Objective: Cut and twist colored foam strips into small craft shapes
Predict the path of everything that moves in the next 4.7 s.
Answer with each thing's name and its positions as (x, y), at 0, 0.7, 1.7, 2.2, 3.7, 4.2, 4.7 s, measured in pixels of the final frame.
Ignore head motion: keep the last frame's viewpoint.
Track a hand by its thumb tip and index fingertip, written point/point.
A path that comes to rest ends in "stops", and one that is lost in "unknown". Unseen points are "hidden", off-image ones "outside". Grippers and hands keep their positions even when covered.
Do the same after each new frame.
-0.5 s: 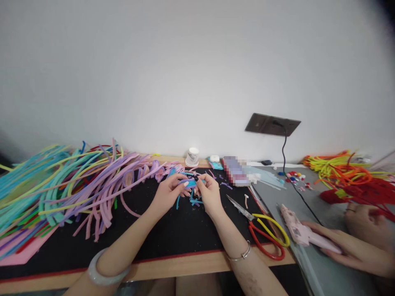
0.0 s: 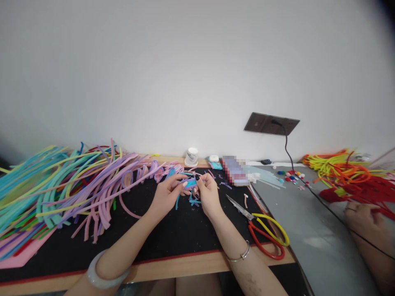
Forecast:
small blue fuzzy strip craft piece: (191, 183) (188, 184) (190, 185) (193, 182) (197, 188) (196, 188) (193, 187)
left hand: (186, 183)/(187, 179) (185, 178)/(185, 186) (188, 183)/(184, 195) (187, 182)/(183, 194) (191, 188)/(187, 199) (190, 186)/(184, 198) (187, 182)/(183, 195)
right hand: (198, 176)/(200, 182) (195, 178)/(199, 183) (196, 179)/(197, 178) (185, 187)/(186, 188) (193, 182)/(197, 190) (195, 180)/(198, 190) (197, 180)/(198, 190)

